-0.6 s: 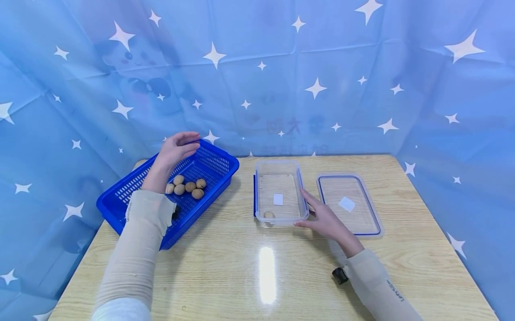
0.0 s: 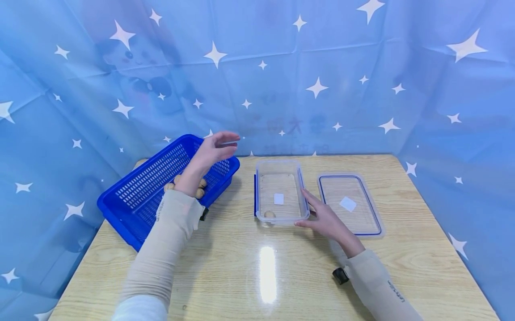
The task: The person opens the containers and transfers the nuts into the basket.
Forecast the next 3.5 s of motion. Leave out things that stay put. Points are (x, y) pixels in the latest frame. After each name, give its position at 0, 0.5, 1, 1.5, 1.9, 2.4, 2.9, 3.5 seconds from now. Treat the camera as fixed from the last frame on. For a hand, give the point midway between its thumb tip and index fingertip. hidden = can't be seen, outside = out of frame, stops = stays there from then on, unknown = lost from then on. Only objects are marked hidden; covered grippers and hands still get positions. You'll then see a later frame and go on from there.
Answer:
light brown walnut: (270, 216) (270, 216) (279, 215) (289, 214) (296, 214) (296, 205) (284, 181) (242, 152)
left hand: (243, 142) (275, 167) (297, 200) (303, 213) (305, 215) (304, 204) (292, 182) (249, 151)

